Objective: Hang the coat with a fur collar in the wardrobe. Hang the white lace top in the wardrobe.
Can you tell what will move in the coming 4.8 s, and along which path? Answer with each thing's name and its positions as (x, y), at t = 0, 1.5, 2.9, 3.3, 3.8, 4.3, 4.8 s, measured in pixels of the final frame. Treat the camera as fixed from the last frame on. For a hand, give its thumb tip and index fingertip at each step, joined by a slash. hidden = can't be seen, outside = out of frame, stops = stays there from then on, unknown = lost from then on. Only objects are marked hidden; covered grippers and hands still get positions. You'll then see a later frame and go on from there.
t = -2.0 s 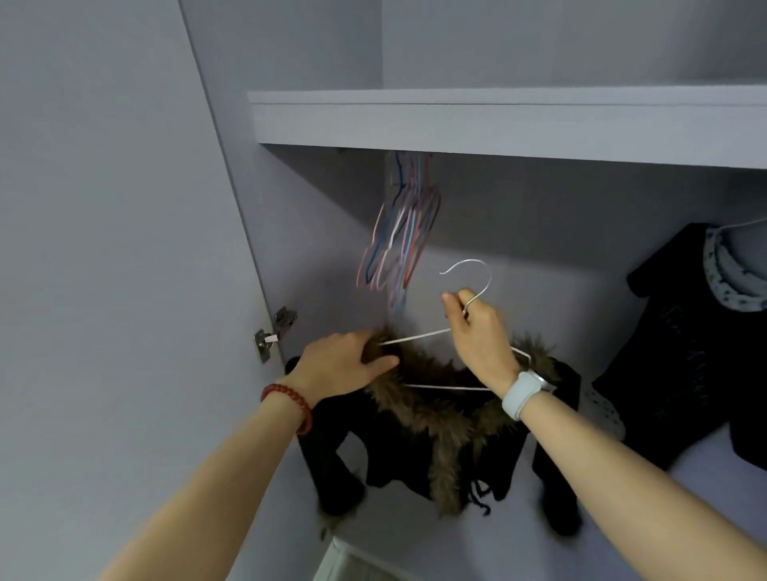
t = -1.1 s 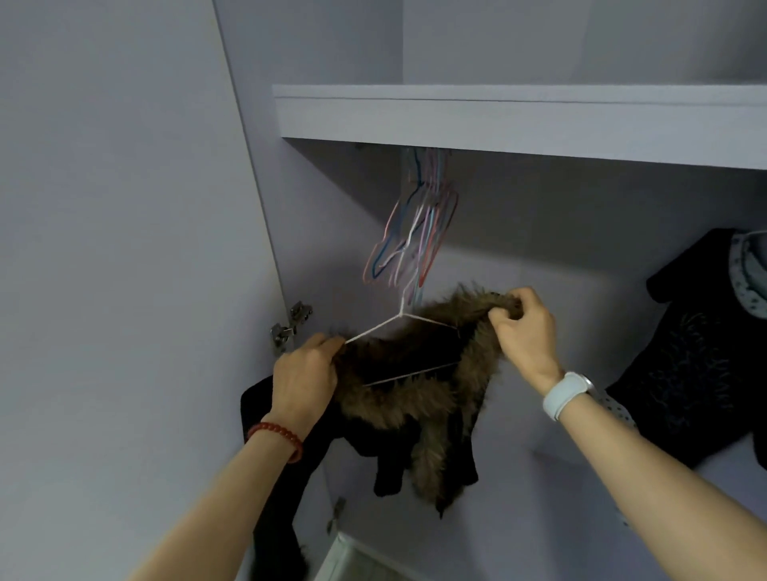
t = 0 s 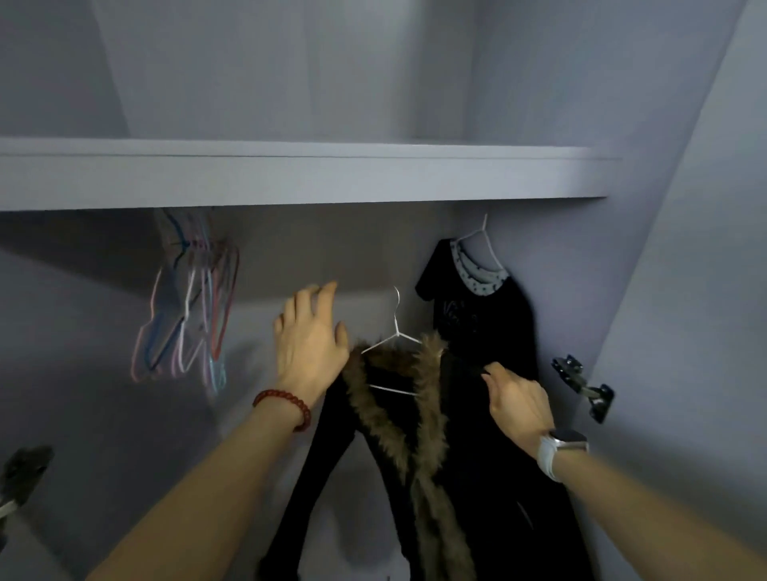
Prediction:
black coat with fur collar: (425, 455) (473, 335) hidden hidden hidden hidden hidden
white wire hanger: (397, 341) (474, 228) hidden hidden hidden hidden hidden
left hand: (338, 322)/(327, 279) (360, 345)/(348, 315) unknown
right hand: (485, 372)/(487, 369) (447, 352)/(435, 339) unknown

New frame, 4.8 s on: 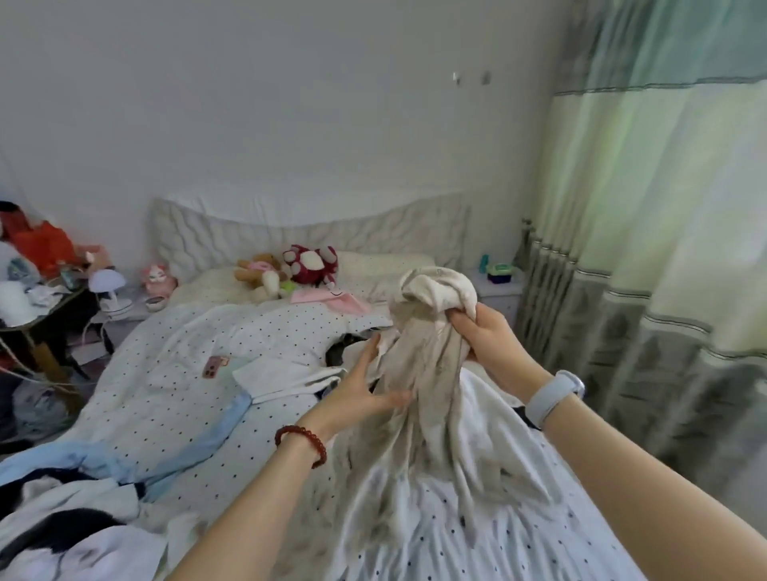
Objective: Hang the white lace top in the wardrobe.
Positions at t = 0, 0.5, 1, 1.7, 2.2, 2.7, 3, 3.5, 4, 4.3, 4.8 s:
white patterned lace top: (425, 407) outside hidden hidden hidden hidden hidden hidden hidden hidden hidden
left hand: (417, 388)/(392, 329) outside unknown
right hand: (450, 309)/(440, 314) outside unknown

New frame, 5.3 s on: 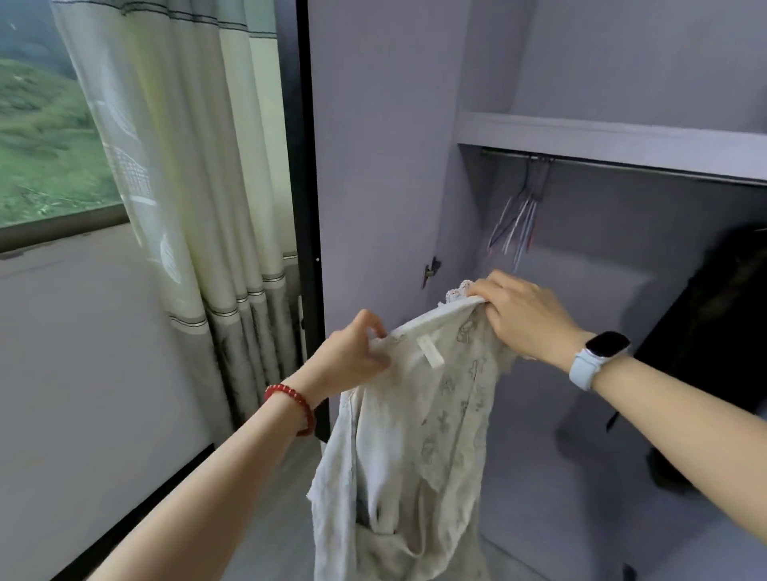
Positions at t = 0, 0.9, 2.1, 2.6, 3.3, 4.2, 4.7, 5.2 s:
white patterned lace top: (413, 437) (500, 309) (474, 331) (487, 324) (479, 308) (506, 314) (510, 313) (498, 320)
coral pink hanger: (532, 228) (532, 228) (614, 356) (574, 344) (558, 316) (536, 308) (548, 302) (533, 310)
left hand: (387, 355)/(380, 335) (481, 234)/(479, 237) (483, 263)/(474, 276) (485, 250)/(481, 261) (480, 226)/(474, 223) (517, 232)/(520, 232) (533, 281)/(529, 262) (511, 264)/(519, 254)
right hand: (489, 293)/(465, 287) (547, 240)/(539, 238) (598, 325)/(593, 330) (584, 311)/(590, 321) (572, 286)/(575, 293) (550, 273)/(548, 286) (552, 267)/(556, 284) (507, 300)/(495, 287)

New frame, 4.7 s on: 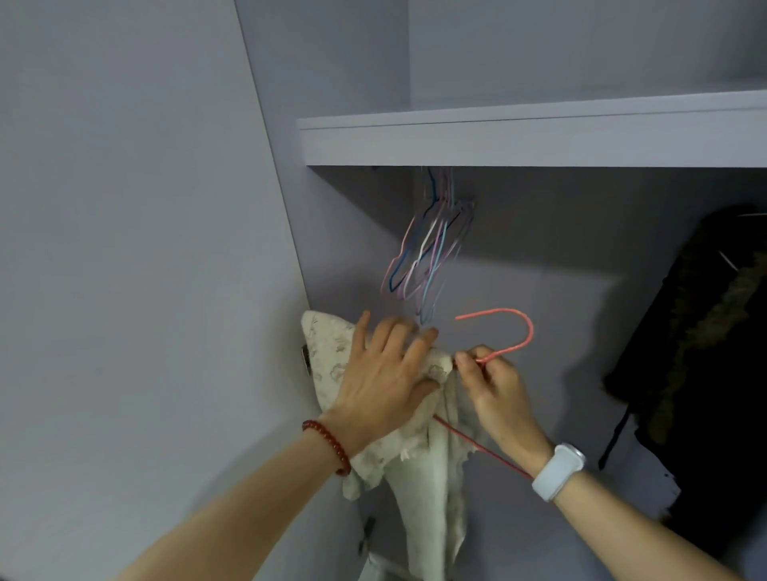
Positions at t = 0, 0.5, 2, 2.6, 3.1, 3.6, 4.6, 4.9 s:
white patterned lace top: (401, 443) (380, 460) (387, 418) (403, 426) (448, 419) (458, 426) (450, 423) (436, 413)
coral pink hanger: (473, 383) (457, 399) (392, 322) (391, 318) (483, 316) (463, 325) (429, 313) (436, 310)
left hand: (431, 379)/(425, 343) (392, 357)/(404, 337) (359, 312)/(361, 303) (359, 313)/(343, 281) (316, 337)/(308, 363) (458, 289)/(461, 286) (411, 273)/(423, 282) (418, 276)/(430, 287)
right hand: (456, 352)/(467, 381) (402, 409)/(385, 384) (485, 312)/(478, 279) (496, 303)/(502, 313) (599, 320)/(596, 330) (576, 325)/(570, 343) (604, 338)/(619, 325) (539, 328)/(537, 341)

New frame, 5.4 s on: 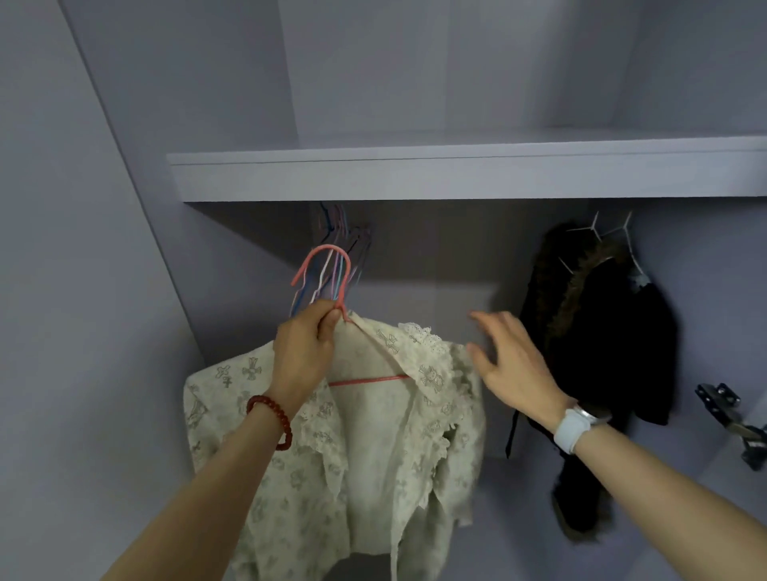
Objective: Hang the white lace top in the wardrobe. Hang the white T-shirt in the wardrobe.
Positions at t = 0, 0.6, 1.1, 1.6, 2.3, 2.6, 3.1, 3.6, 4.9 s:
white patterned lace top: (354, 449) (506, 432) (622, 433) hidden hidden hidden hidden hidden hidden
coral pink hanger: (348, 341) (499, 326) (569, 236) (583, 226) stops
left hand: (331, 308)/(340, 315) (466, 293)/(463, 267) (519, 244)/(545, 184) (516, 250)/(543, 189) outside unknown
right hand: (468, 341)/(467, 314) (583, 368)/(581, 375) (611, 291)/(601, 293) (589, 290)/(600, 278) outside unknown

